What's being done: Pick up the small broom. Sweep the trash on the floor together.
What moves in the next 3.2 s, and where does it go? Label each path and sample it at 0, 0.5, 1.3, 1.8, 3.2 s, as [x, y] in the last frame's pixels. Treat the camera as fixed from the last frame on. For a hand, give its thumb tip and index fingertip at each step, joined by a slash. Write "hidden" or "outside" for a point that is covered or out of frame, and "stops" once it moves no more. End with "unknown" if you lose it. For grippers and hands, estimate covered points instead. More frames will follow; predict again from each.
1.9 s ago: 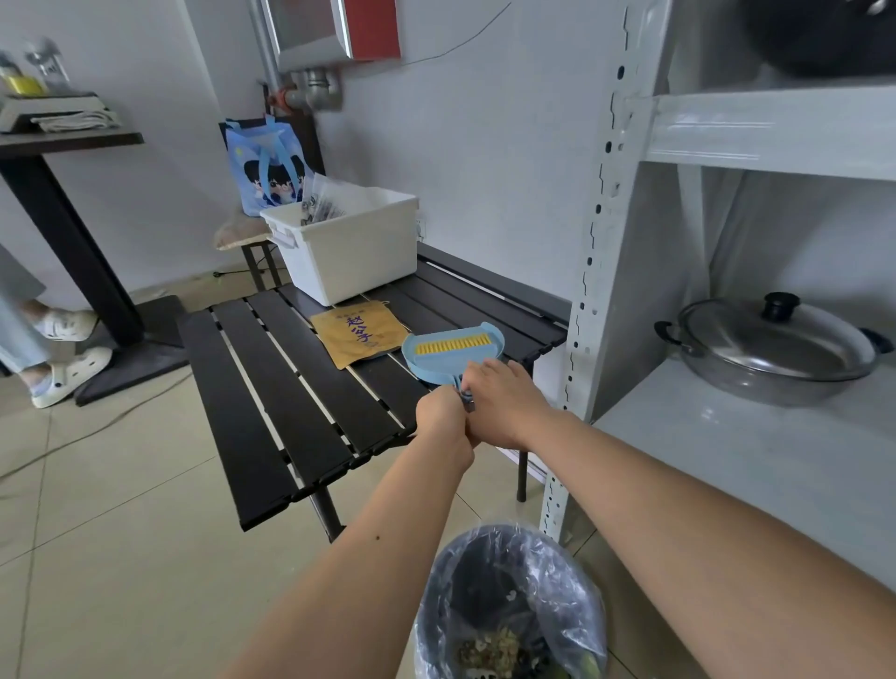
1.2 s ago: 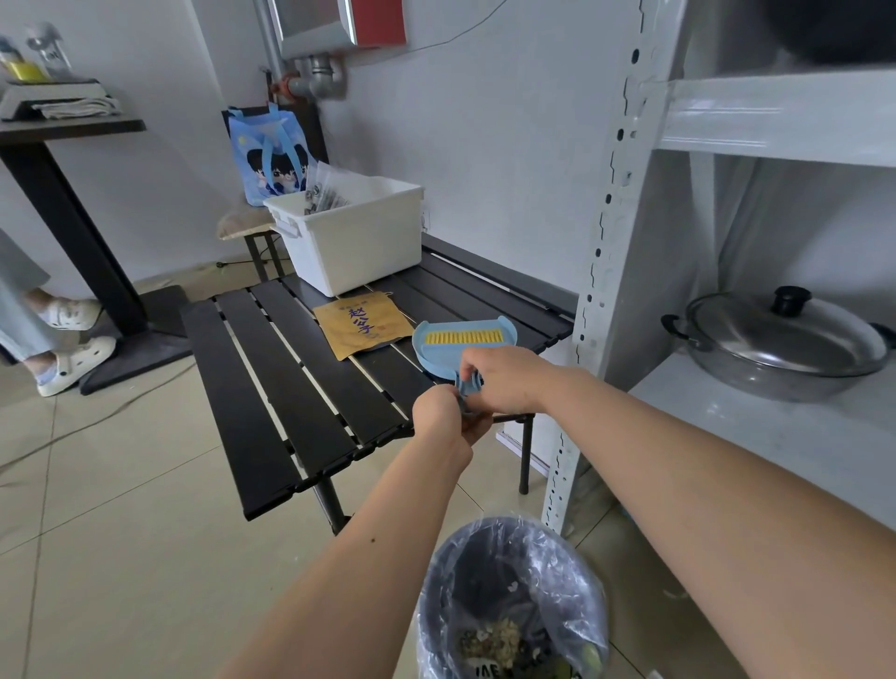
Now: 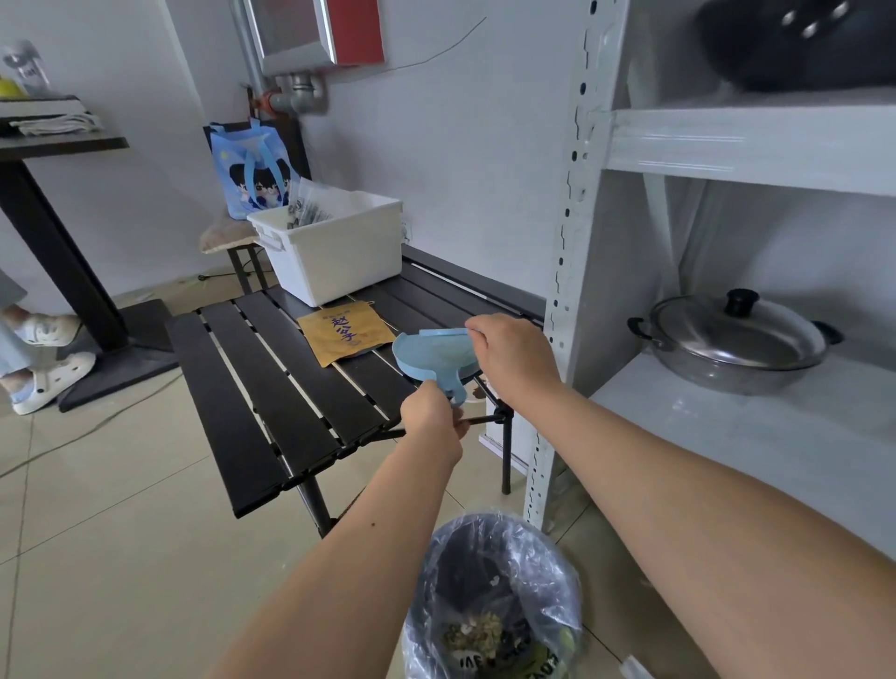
small blue broom with yellow bristles: [447, 333] [513, 333] outside outside [697, 586]
left hand: [437, 391]/[445, 390] [535, 355]/[560, 360] outside [877, 579]/outside [690, 496]/[676, 465]
right hand: [479, 324]/[472, 330] [566, 339]/[557, 349] outside outside [712, 620]/[706, 630]

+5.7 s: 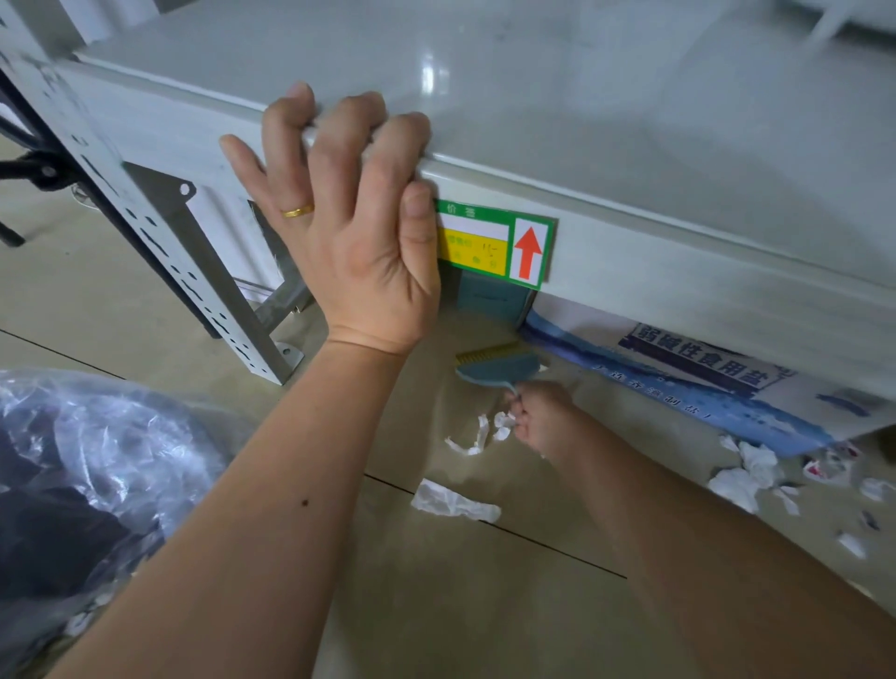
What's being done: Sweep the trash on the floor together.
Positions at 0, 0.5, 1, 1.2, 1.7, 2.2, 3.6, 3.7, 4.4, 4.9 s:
small blue broom with yellow bristles: [498, 367] [489, 439] [486, 480] [557, 490] [556, 450] [577, 457] [689, 496] [652, 497] [748, 546] [855, 538]
bunch of white paper scraps: [745, 476] [745, 476] [745, 476] [745, 476] [745, 476] [745, 476] [737, 517] [727, 519] [813, 518] [816, 549]
left hand: [399, 165]/[413, 128] [403, 163]/[411, 132] [402, 167]/[410, 137] [412, 165]/[413, 134] [613, 199]/[586, 179] [615, 204]/[591, 176] [613, 199]/[590, 181] [616, 208]/[594, 185] outside outside
right hand: [509, 388]/[504, 394] [513, 470]/[520, 482] [534, 476]/[538, 475] [597, 491]/[615, 497] [594, 452]/[598, 458] [624, 464]/[623, 474] [765, 544]/[749, 523] [729, 535]/[708, 520] [821, 568]/[803, 569] outside

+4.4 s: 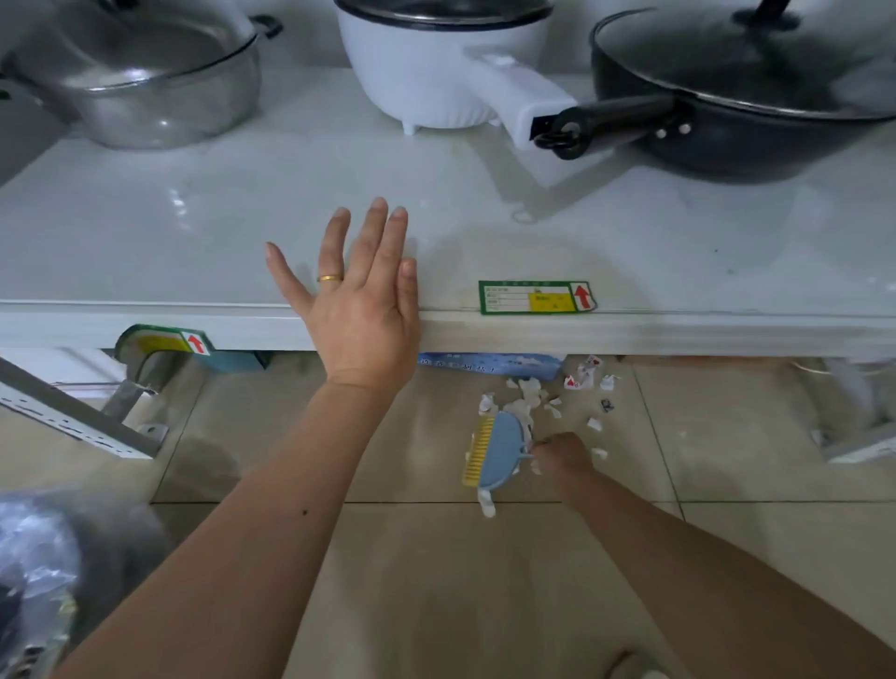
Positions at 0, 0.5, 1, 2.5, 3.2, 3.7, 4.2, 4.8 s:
small blue broom with yellow bristles: [496, 449] [546, 421] [583, 382] [553, 392] [612, 369] [596, 360] [584, 362] [605, 366]
bunch of white paper scraps: [524, 417] [511, 436] [532, 454] stops
left hand: [401, 247]/[392, 211] [482, 240]/[469, 205] [462, 246]/[458, 221] [466, 255]/[463, 279] [547, 262]/[539, 269] unknown
right hand: [529, 446]/[533, 451] [583, 419]/[584, 421] [610, 399]/[599, 409] [574, 397]/[576, 406] [623, 381]/[622, 376] [598, 377]/[598, 367] [599, 374]/[602, 378] [610, 388]/[610, 376]

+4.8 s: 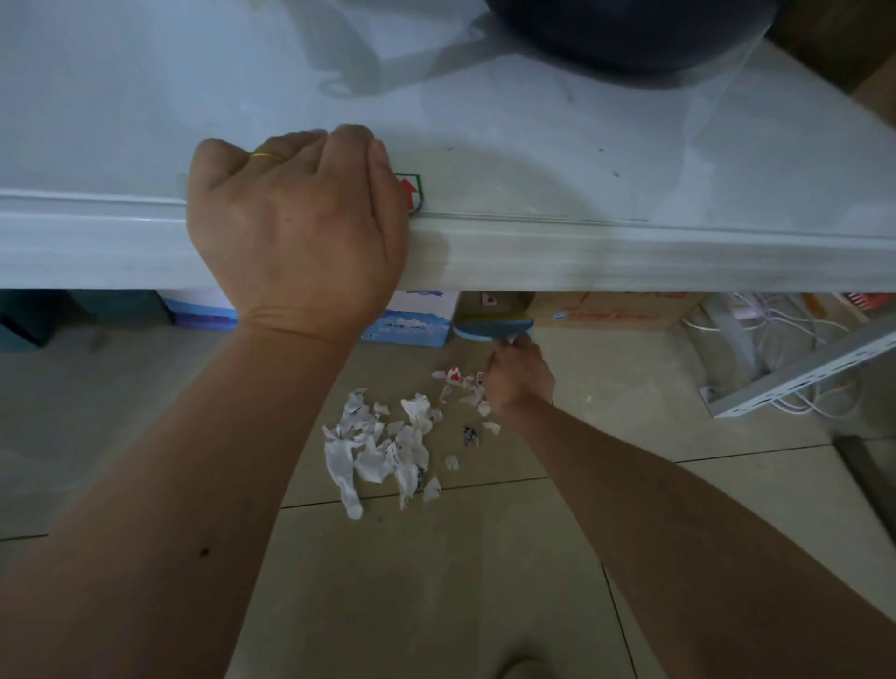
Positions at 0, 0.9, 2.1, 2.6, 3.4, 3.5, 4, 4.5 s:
small blue broom with yellow bristles: [493, 325] [486, 314] [509, 374] [418, 394] [461, 422] [459, 439] [350, 444] [332, 394]
bunch of white paper scraps: [382, 445] [382, 445] [385, 443] [370, 452] [339, 490] [339, 490] [296, 499] [310, 496]
left hand: [353, 128]/[352, 170] [364, 150]/[363, 164] [319, 157]/[319, 148] [159, 152]/[169, 138] [164, 151]/[172, 141] [160, 154]/[171, 141] [160, 151]/[172, 142] [167, 154]/[177, 142]
right hand: [498, 351]/[499, 337] [499, 331]/[500, 334] [525, 390]/[530, 402] [414, 410]/[433, 419] [469, 446]/[472, 451] [455, 462]/[460, 469] [358, 467]/[363, 474] [324, 411]/[332, 427]

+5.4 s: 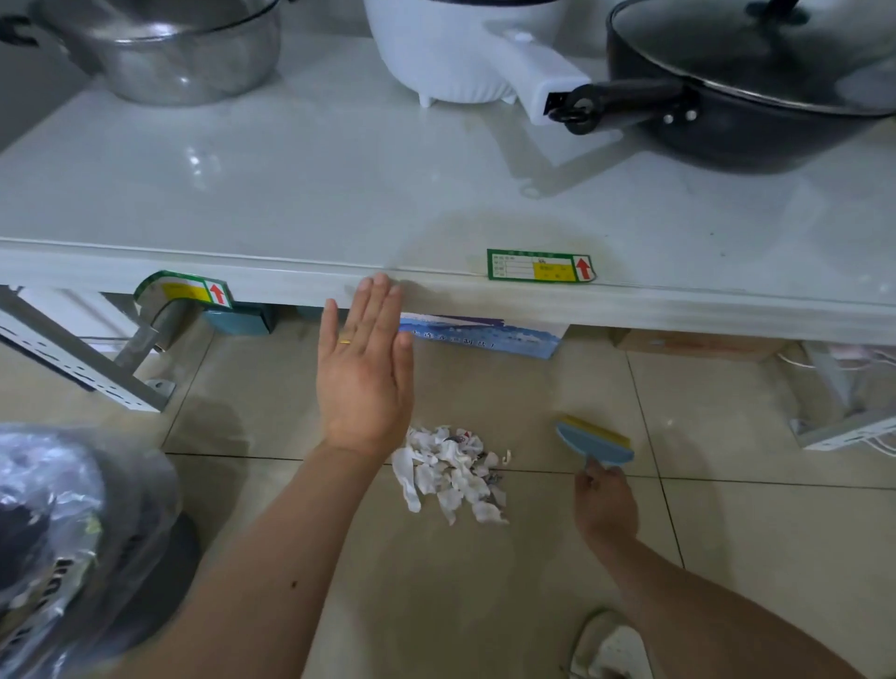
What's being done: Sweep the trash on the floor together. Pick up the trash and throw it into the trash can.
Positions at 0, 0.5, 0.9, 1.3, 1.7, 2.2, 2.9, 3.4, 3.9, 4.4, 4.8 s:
small blue broom with yellow bristles: [595, 442] [592, 460] stops
gray trash can with plastic liner: [70, 546] [70, 546] [70, 546] [70, 546] outside outside [233, 463] stops
bunch of white paper scraps: [449, 472] [449, 472] [449, 472] [449, 472] [449, 472] [449, 472] [449, 472] [433, 456] [450, 469] [459, 462] [461, 454]
left hand: [403, 313]/[387, 284] [408, 316]/[385, 277] [407, 317]/[384, 277] [220, 369]/[208, 328] outside outside [121, 525]/[103, 474] [434, 517]/[429, 463] [447, 511]/[413, 428] [448, 470]/[443, 445] [465, 453]/[469, 461]
right hand: [590, 465]/[587, 460] [575, 509]/[583, 482] [568, 505]/[572, 497] [398, 473]/[395, 442] [65, 508]/[94, 476] [82, 552]/[99, 458] [334, 455]/[342, 386] [448, 469]/[452, 428] [453, 507]/[483, 437] [456, 476]/[463, 446] [458, 461]/[466, 448]

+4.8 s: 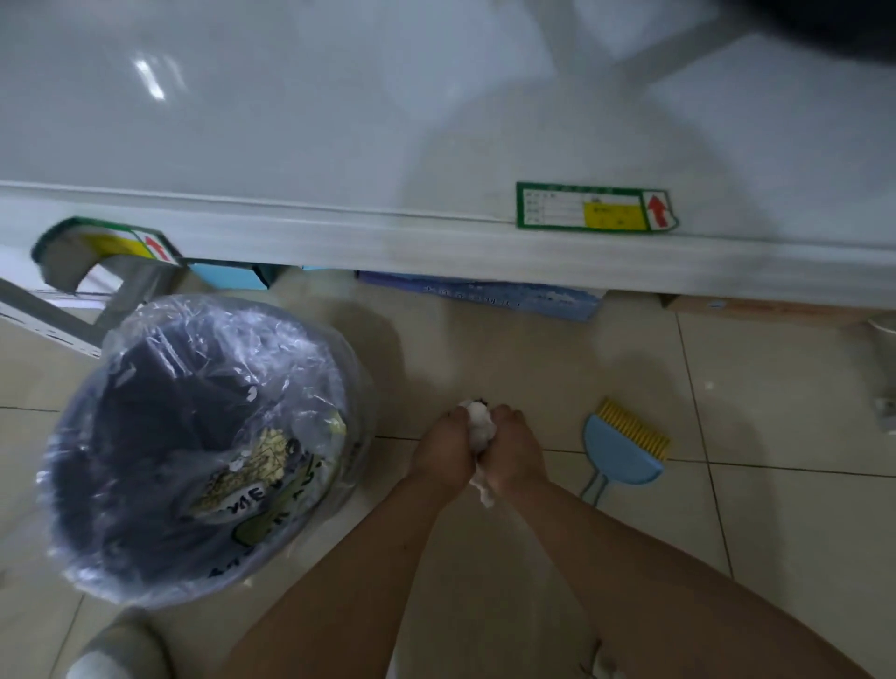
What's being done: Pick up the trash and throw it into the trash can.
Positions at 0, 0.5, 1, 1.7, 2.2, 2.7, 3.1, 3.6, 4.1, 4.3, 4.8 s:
bunch of white paper scraps: [479, 428] [424, 367] [225, 379] [251, 461] stops
small red and white paper scrap: hidden hidden [471, 419] [471, 419] [471, 419] [471, 419] [477, 417] [492, 434] [491, 438] [487, 436] [472, 438]
left hand: [482, 434]/[487, 442] [392, 403]/[401, 380] [155, 424]/[173, 400] [233, 429]/[200, 342] [409, 404]/[415, 318] [469, 429]/[463, 370] [463, 436]/[473, 394] [477, 426]/[482, 415] [488, 433]/[490, 434] [482, 431]/[484, 435] [455, 434]/[465, 430]
right hand: [475, 441]/[484, 425] [411, 385]/[416, 380] [158, 419]/[193, 379] [253, 429]/[258, 353] [434, 400]/[441, 327] [498, 422]/[495, 373] [522, 444]/[524, 406] [506, 444]/[509, 425] [491, 431]/[494, 434] [493, 434]/[494, 437] [500, 442]/[493, 440]

